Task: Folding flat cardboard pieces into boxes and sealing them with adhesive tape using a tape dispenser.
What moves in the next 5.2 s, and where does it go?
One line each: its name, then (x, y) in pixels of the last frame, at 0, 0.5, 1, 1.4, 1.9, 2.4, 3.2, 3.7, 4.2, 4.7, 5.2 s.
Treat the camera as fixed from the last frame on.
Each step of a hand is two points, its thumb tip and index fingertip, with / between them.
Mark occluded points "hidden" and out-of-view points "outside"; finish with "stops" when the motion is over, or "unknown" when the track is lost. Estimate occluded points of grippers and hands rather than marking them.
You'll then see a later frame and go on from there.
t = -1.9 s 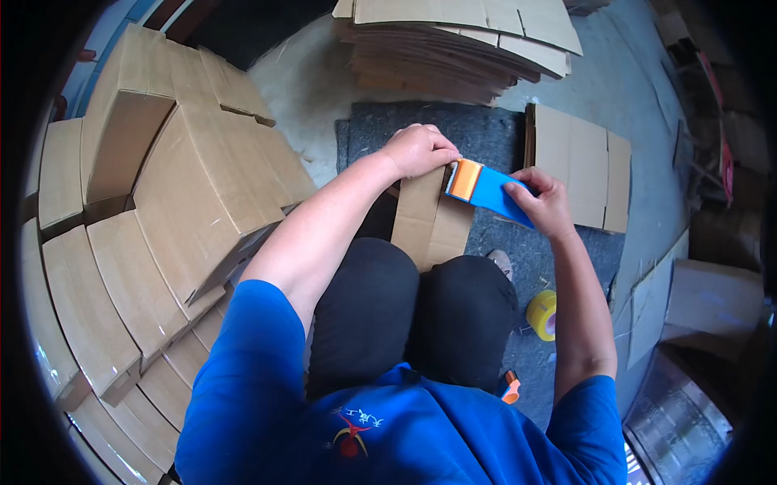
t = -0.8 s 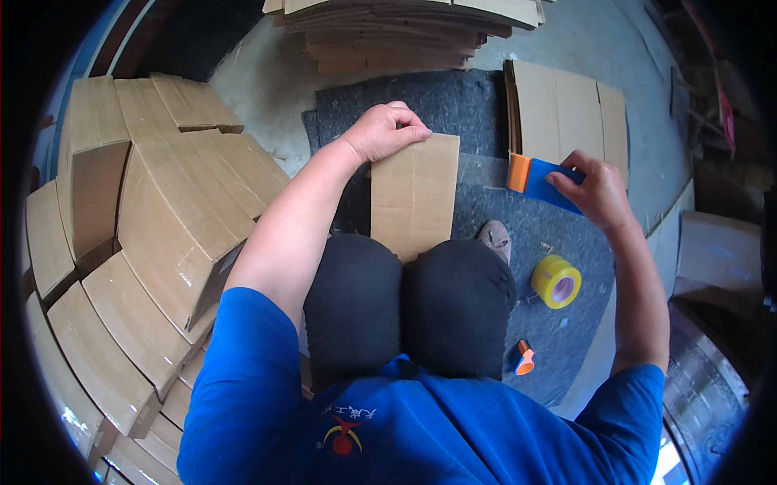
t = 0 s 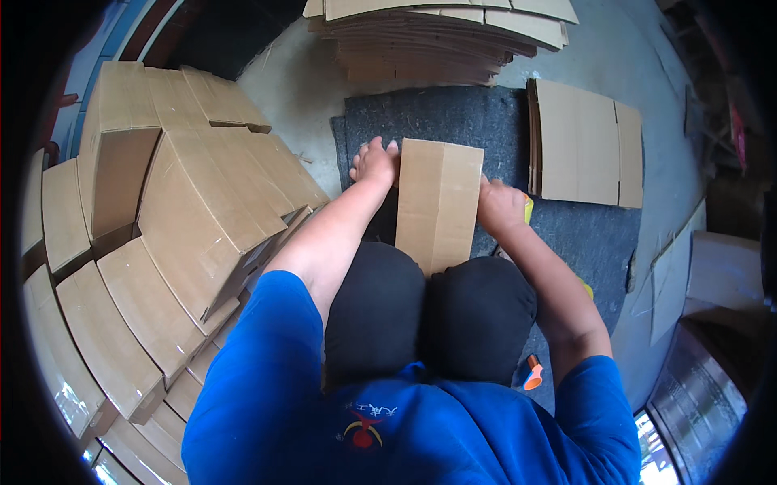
blue and orange tape dispenser: (524, 209) (599, 234) (504, 296) (482, 271) (480, 272) (478, 273) (487, 290) (477, 293) (534, 259) (511, 292) (473, 284)
brown cardboard box: (438, 204) (418, 292) (418, 292) (418, 292) (418, 292) (425, 252) (434, 244) (436, 222) (451, 225) (398, 289) (398, 289)
left hand: (395, 144)/(374, 140) (507, 145)/(533, 185) (444, 251)/(452, 246) (386, 227)/(384, 228) (391, 235)/(377, 232) (450, 293)/(439, 228) (456, 274)/(444, 229) (385, 137)/(363, 133) (377, 195)/(375, 185) (434, 240)/(486, 247) (428, 245)/(436, 244)
right hand: (481, 192)/(483, 183) (645, 246)/(640, 228) (539, 304)/(543, 277) (496, 273)/(505, 256) unknown

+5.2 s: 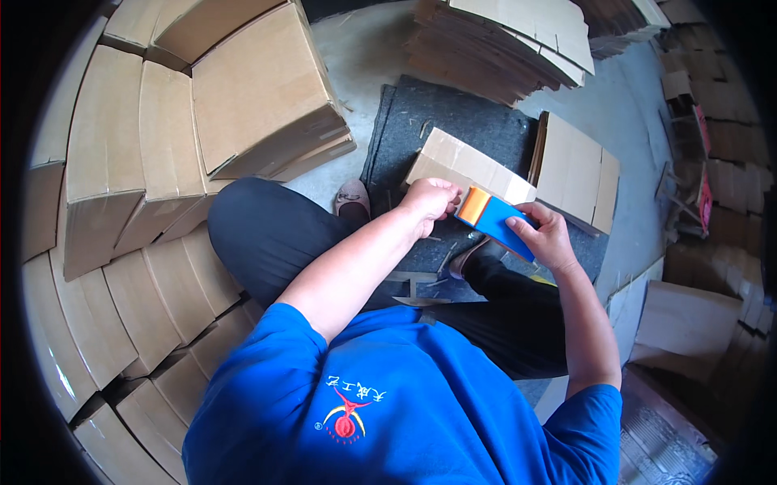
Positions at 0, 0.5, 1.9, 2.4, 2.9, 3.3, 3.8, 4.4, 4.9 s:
blue and orange tape dispenser: (494, 219) (483, 182) (552, 233) (546, 230) (569, 247) (531, 235) (527, 250) (519, 249) (528, 247)
brown cardboard box: (467, 173) (467, 173) (489, 185) (498, 186) (492, 184) (488, 184) stops
left hand: (456, 189)/(461, 192) (413, 137)/(407, 140) (421, 142)/(413, 151) (520, 243)/(525, 193) (515, 229)/(524, 189) (508, 232)/(522, 189) (439, 157)/(403, 137) (459, 174)/(450, 141) (477, 188)/(450, 146)
right hand: (511, 218)/(515, 209) (492, 174)/(503, 172) (560, 234)/(564, 227) (555, 231)/(558, 225) (577, 248)/(581, 242) (513, 226)/(515, 220) (515, 223)/(528, 234) (518, 203)/(521, 227) (520, 212)/(520, 217)

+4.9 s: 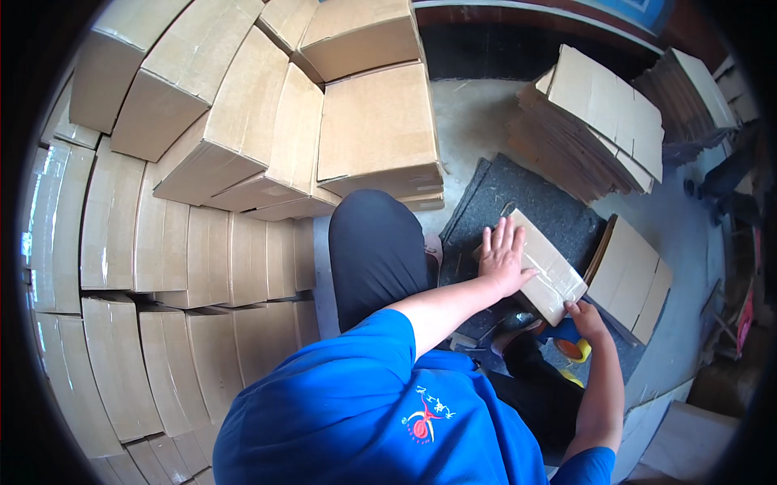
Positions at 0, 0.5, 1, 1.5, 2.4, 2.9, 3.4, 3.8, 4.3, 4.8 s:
blue and orange tape dispenser: (566, 336) (638, 274) (484, 101) (466, 104) (613, 261) (705, 357) (660, 393) (653, 381) (659, 371) (666, 353)
brown cardboard box: (543, 264) (565, 146) (376, 110) (339, 94) (364, 107) (359, 102) stops
bundle of flat cardboard sheets: (629, 276) (629, 276) (629, 276) (629, 276) (629, 276) (629, 276) (636, 280) (634, 274) (608, 276) (554, 252)
left hand: (534, 270)/(521, 227) (551, 247)/(535, 163) (441, 218)/(418, 164) (396, 139)/(388, 116) (387, 37)/(354, 35) (549, 258)/(565, 237) (586, 284)/(566, 272) (585, 276)/(573, 265) (527, 289)/(525, 278) (503, 304)/(499, 316)
right hand: (567, 301)/(566, 306) (647, 240)/(648, 217) (487, 73)/(493, 77) (480, 86)/(484, 87) (645, 266)/(635, 259) (715, 393)/(725, 368) (665, 421)/(671, 410) (664, 406)/(668, 395) (668, 399)/(669, 389) (674, 376)/(676, 365)

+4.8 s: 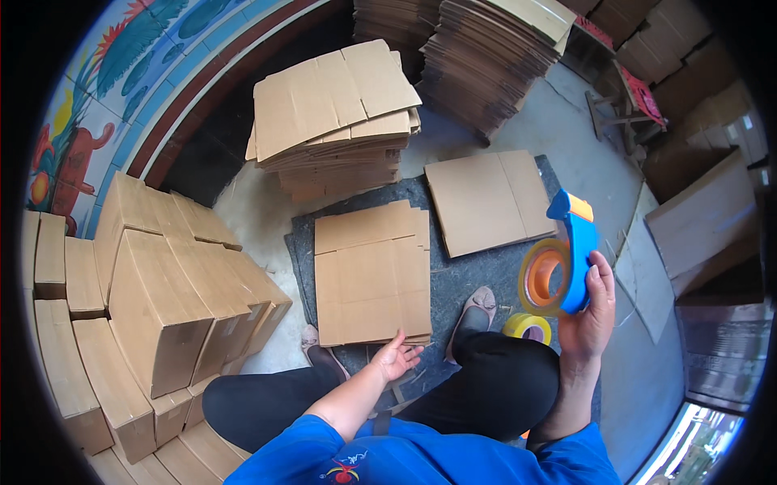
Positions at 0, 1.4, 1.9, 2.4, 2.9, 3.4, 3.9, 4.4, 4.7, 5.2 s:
blue and orange tape dispenser: (565, 256) (552, 269) (433, 283) (394, 313) (432, 252) (424, 255) (423, 261) (424, 263) (430, 263) (423, 267)
bundle of flat cardboard sheets: (373, 276) (412, 335) stops
brown cardboard box: (370, 273) (394, 263) (360, 270) (354, 291) (367, 290) stops
left hand: (401, 329)/(412, 336) (377, 319)/(371, 322) (372, 310)/(357, 279) (358, 285)/(357, 280) (334, 317)/(322, 291) (380, 323)/(374, 309) (378, 254)/(373, 221) (381, 270)/(381, 249) (351, 290)/(330, 265) (369, 261)/(358, 247)
right hand: (596, 268)/(591, 252) (560, 268)/(557, 255) (418, 285)/(434, 282) (361, 311)/(390, 304) (404, 261)/(418, 264) (403, 259)/(413, 264) (397, 261)/(409, 267) (395, 262)/(407, 266) (397, 263)/(409, 257) (375, 278)/(375, 249)

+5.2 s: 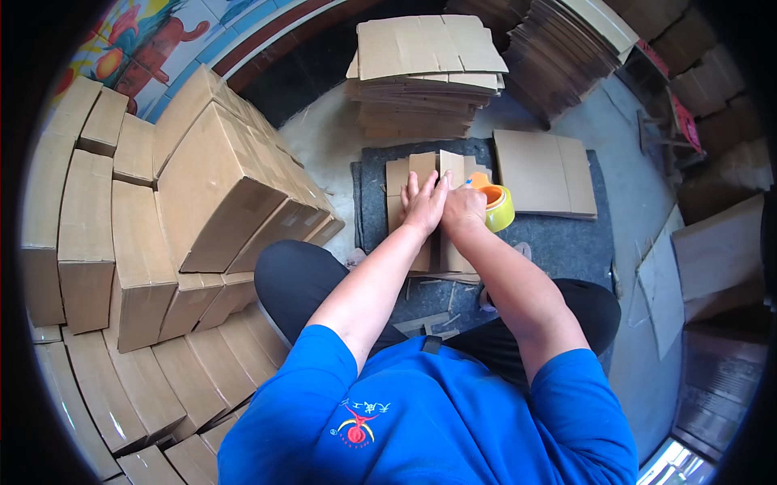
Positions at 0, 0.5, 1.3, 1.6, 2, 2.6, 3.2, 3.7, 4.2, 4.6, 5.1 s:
blue and orange tape dispenser: (489, 201) (501, 270) (505, 275) (504, 273) (510, 266) (492, 165) (519, 175) (493, 172) (488, 175) (486, 178) (497, 175)
brown cardboard box: (436, 212) (434, 214) (434, 213) (433, 213) (433, 210) (434, 205) (427, 192) (427, 192) (427, 192) (427, 192) (435, 202)
left hand: (446, 182)/(433, 174) (442, 199)/(435, 175) (450, 195)/(434, 167) (452, 195)/(435, 165) (440, 281)/(439, 220) (430, 246)/(438, 219) (454, 136)/(476, 161) (421, 155)/(422, 161) (403, 179)/(407, 184) (404, 179)/(397, 170) (445, 165)/(442, 166)
right hand: (445, 202)/(449, 178) (436, 268)/(455, 225) (441, 279)/(461, 232) (440, 274)/(461, 227) (452, 279)/(461, 226) (499, 176)/(511, 155) (536, 170)/(534, 162) (504, 164)/(508, 160) (493, 167)/(498, 164) (494, 168)/(498, 167) (501, 167)/(510, 167)

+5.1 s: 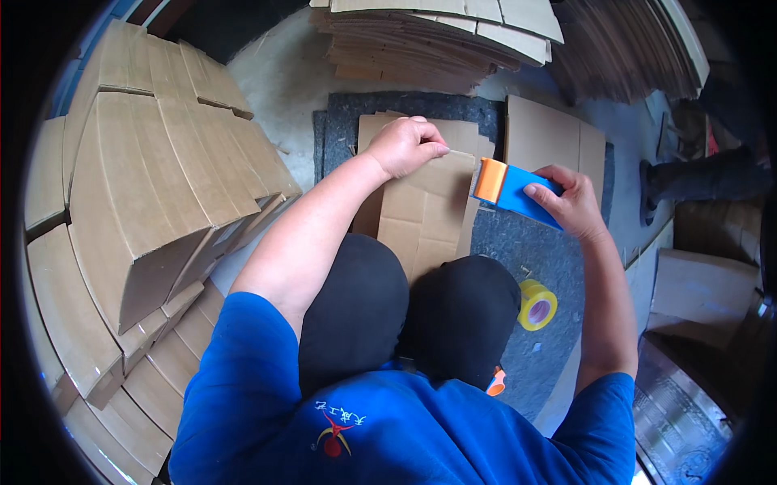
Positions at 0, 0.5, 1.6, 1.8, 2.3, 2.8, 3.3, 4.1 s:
blue and orange tape dispenser: (517, 192) (493, 188) (592, 285) (574, 351) (494, 308) (485, 281) (470, 271) (520, 291)
brown cardboard box: (425, 212) (423, 210) (410, 377) (410, 377) (410, 377) (410, 377) (410, 377) (434, 335)
left hand: (445, 150)/(440, 149) (440, 148)/(436, 149) (530, 210)/(550, 229) (534, 371)/(571, 335) (438, 277)/(454, 274) (356, 229)/(354, 233) (362, 235)/(337, 230) (433, 294)/(431, 234)
right hand: (528, 189)/(535, 180) (500, 184)/(515, 180) (626, 300)/(625, 279) (607, 368)/(619, 339) (521, 315)/(523, 291) (499, 282)/(506, 267) (490, 276)/(497, 259) (526, 291)/(535, 275)

